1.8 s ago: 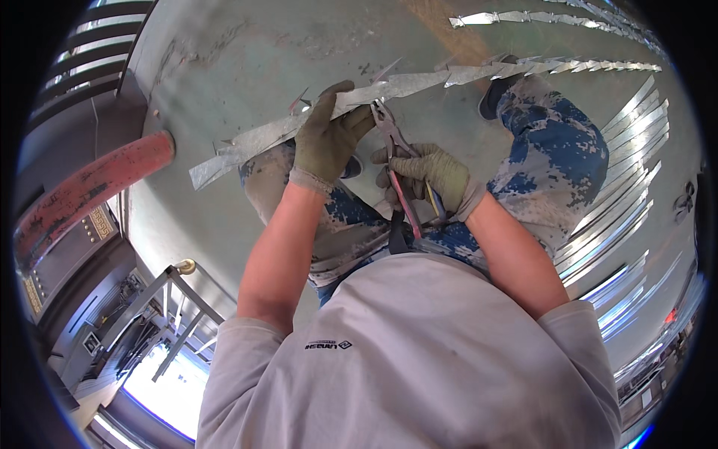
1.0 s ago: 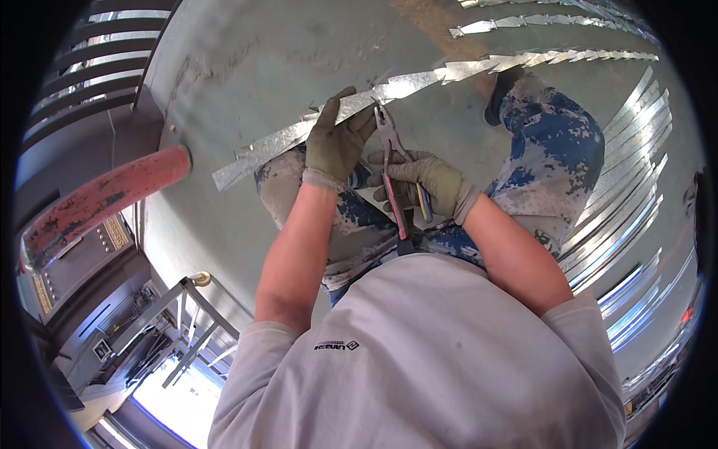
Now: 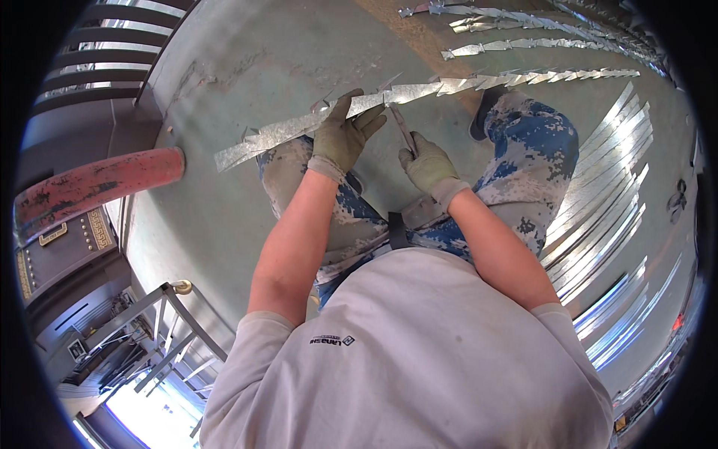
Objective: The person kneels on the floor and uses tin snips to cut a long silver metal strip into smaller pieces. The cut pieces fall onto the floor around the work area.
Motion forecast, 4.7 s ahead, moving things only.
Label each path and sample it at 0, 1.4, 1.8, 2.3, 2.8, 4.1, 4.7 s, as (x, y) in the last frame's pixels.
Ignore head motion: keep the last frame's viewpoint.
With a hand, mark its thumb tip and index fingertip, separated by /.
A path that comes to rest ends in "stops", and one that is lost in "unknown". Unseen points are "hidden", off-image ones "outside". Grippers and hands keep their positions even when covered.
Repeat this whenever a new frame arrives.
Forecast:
red-handled pliers: (408, 139) (443, 128) (428, 164) (400, 159) (398, 162) (406, 148) (406, 142)
left hand: (345, 97)/(361, 92) (316, 104)/(342, 101) (321, 95)/(345, 92) (325, 97)/(349, 93) (339, 96)/(352, 92) (356, 101)/(362, 103) (349, 97)/(361, 101)
right hand: (403, 154)/(412, 138) (446, 146)/(447, 126) (419, 181)/(412, 155) (387, 170)/(387, 155) (379, 174)/(381, 151) (397, 172)/(411, 137) (406, 168)/(419, 137)

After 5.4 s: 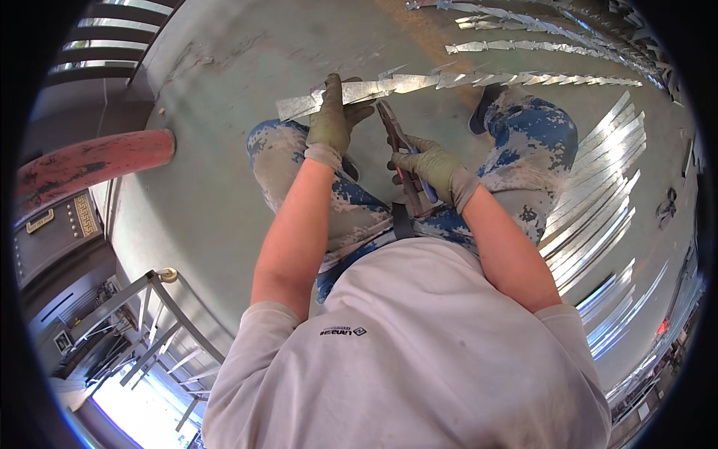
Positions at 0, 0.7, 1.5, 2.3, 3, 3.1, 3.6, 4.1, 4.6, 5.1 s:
red-handled pliers: (403, 152) (398, 146) (400, 138) (403, 147) (409, 145) (411, 139) (420, 140) (411, 159) (387, 153) (388, 155)
left hand: (332, 76)/(357, 81) (333, 81)/(356, 84) (326, 84)/(353, 81) (342, 86)/(361, 85) (344, 86)/(359, 85) (342, 86)/(355, 85) (299, 88)/(319, 90) (336, 78)/(345, 84) (338, 80)/(346, 82) (342, 80)/(346, 82)
right hand: (392, 158)/(390, 147) (384, 153)/(381, 147) (402, 137)/(379, 139) (391, 146)/(386, 151) (407, 136)/(390, 147) (408, 134)/(392, 145) (419, 132)/(400, 142) (398, 162)/(391, 162) (373, 158)/(372, 156) (370, 158)/(372, 157)

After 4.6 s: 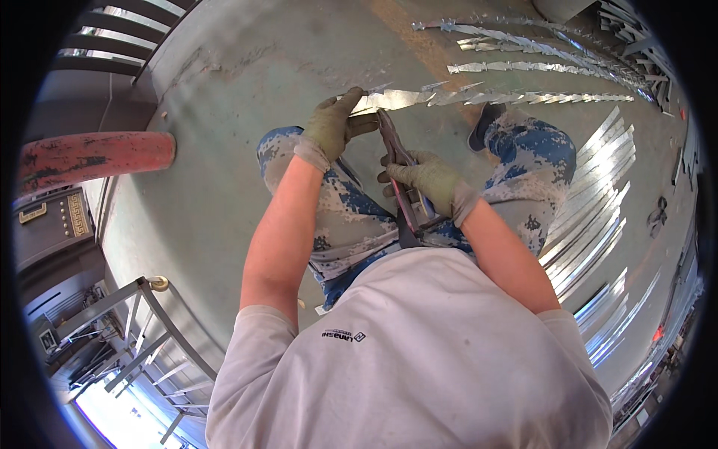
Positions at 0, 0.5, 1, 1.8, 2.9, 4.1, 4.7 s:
red-handled pliers: (401, 164) (401, 166) (406, 166) (400, 140) (402, 169) (399, 169) (403, 165)
left hand: (357, 91)/(362, 94) (361, 91)/(362, 94) (365, 89)/(369, 98) (368, 90)/(366, 96) (366, 90)/(369, 117) (368, 91)/(391, 108) (363, 91)/(390, 109)
right hand: (388, 168)/(385, 167) (385, 168)/(385, 168) (394, 168)/(386, 160) (402, 163)/(411, 150) (390, 178)/(387, 168) (386, 177)/(380, 172) (400, 165)/(382, 169)

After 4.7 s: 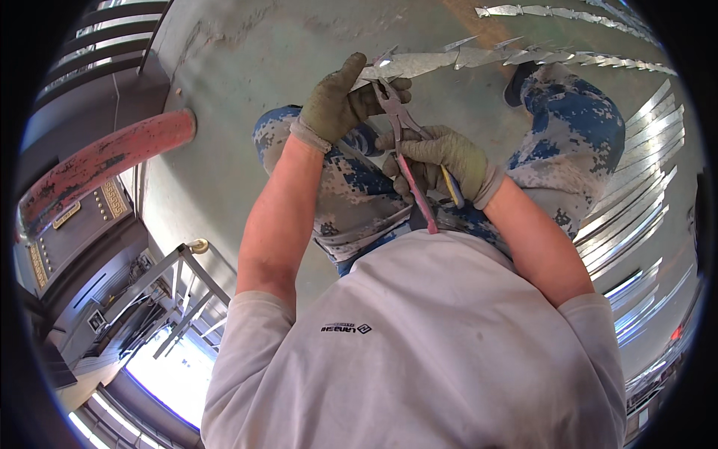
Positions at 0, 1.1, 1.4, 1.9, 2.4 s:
long notched silver metal strip: (496, 55) (519, 55) (555, 59) (611, 71) (633, 47)
red-handled pliers: (408, 141) (441, 143) (463, 142) (494, 123) (567, 72)
left hand: (355, 56)/(395, 70) (355, 45)/(388, 60) (364, 70)/(380, 77) (369, 77)/(390, 84) (361, 25)/(399, 22)
right hand: (403, 144)/(385, 146) (428, 150)/(418, 135) (448, 143)/(443, 127) (487, 115)/(488, 104) (578, 60)/(562, 53)

